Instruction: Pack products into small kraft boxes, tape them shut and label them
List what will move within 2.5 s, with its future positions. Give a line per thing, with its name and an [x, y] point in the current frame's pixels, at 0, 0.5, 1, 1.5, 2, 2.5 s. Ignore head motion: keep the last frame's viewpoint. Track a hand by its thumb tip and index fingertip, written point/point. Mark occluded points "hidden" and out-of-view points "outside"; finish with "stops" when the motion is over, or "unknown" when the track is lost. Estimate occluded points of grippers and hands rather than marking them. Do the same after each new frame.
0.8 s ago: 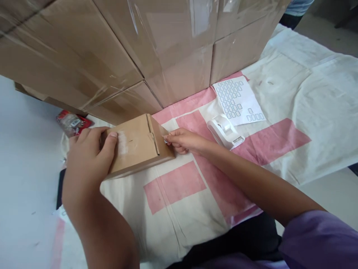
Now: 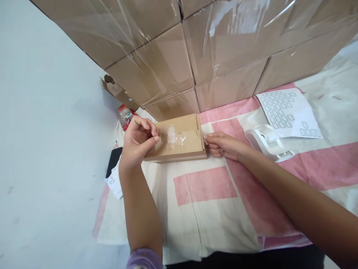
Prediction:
left hand: [161, 137]/[146, 131] [163, 140]/[152, 135] [151, 130]/[151, 133] [157, 131]/[155, 133] stops
right hand: [200, 137]/[210, 144] [201, 135]/[214, 143] [207, 128]/[208, 139] [202, 137]/[213, 142] [201, 139]/[213, 141] [204, 133]/[209, 140]

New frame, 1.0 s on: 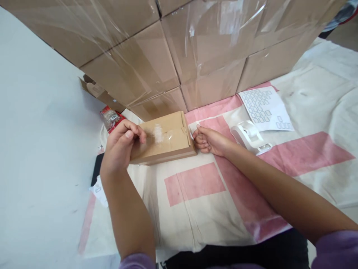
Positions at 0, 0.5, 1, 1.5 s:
left hand: [135, 131]/[136, 134] [141, 132]/[141, 133] stops
right hand: [195, 126]/[196, 137] [190, 135]/[201, 139] [189, 137]/[201, 139] [192, 132]/[197, 138]

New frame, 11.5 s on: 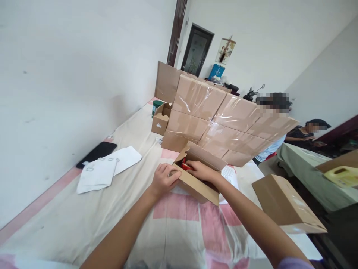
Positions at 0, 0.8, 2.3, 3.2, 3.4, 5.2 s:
small kraft box with printed flap: [199, 173] [205, 174] [190, 169] [192, 169] [193, 169] [204, 169]
red snack bag: [186, 165] [194, 175] hidden hidden hidden hidden
left hand: [180, 176]/[181, 174] [181, 180]/[181, 178] [181, 181]/[178, 161] [183, 175]/[179, 163] [183, 175]/[180, 163] [214, 172]/[218, 156]
right hand: [186, 170]/[184, 170] [236, 181]/[229, 171] [214, 174]/[210, 170] [216, 170]/[209, 168] [217, 172]/[210, 167] [216, 172]/[212, 165]

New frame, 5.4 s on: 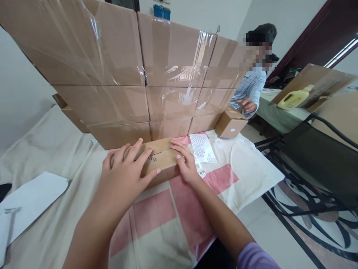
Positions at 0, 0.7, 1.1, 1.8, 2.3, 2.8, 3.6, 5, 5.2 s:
small kraft box with printed flap: [157, 161] [147, 164] [136, 166] stops
white tape dispenser: [201, 170] [201, 170] [201, 170] [194, 166] stops
left hand: [156, 167]/[153, 150] [145, 171]/[146, 158] [185, 175]/[184, 166] [200, 176]/[200, 160] [204, 179]/[192, 156] [200, 180]/[188, 157] [200, 180]/[188, 157] [197, 176]/[189, 157] [198, 177]/[190, 158]
right hand: [176, 155]/[170, 148] [175, 155]/[169, 150] [208, 152]/[204, 155] [204, 159]/[201, 159] [203, 165]/[201, 157] [206, 167]/[208, 167] [205, 171]/[205, 176] [204, 177]/[207, 182] [205, 178]/[207, 183]

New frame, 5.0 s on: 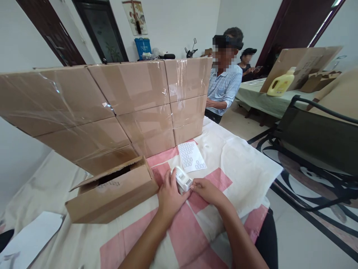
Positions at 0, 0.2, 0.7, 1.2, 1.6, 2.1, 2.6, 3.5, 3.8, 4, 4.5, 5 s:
small kraft box with printed flap: [113, 192] [113, 192] [113, 192] [113, 192] [113, 192] [118, 192] [109, 193] [110, 192] [107, 192] [104, 195] [108, 197] [108, 197]
white tape dispenser: [182, 179] [183, 180] [183, 180] [178, 180] [173, 182] stops
strip of clear tape: [192, 185] [192, 185] [195, 188] [186, 189] [178, 192] [103, 173] [124, 175] [130, 167] [128, 164] hidden hidden hidden
left hand: [187, 187]/[175, 170] [187, 188]/[176, 170] [187, 188]/[178, 171] [182, 191]/[181, 183] [173, 194]/[177, 197] [100, 172]/[106, 178] [124, 174]/[110, 151] [132, 165]/[126, 155] [125, 167]/[131, 164] [135, 170]/[137, 164] [145, 171]/[133, 163] [148, 150]/[148, 155]
right hand: [191, 187]/[196, 191] [193, 188]/[196, 193] [192, 189]/[199, 195] [185, 192]/[186, 199] [175, 191]/[180, 194] [132, 175]/[129, 163] [135, 177]/[131, 168] [138, 174]/[140, 162] [140, 178]/[139, 163] [158, 166]/[156, 154] [187, 158]/[193, 147] [188, 158]/[197, 151]

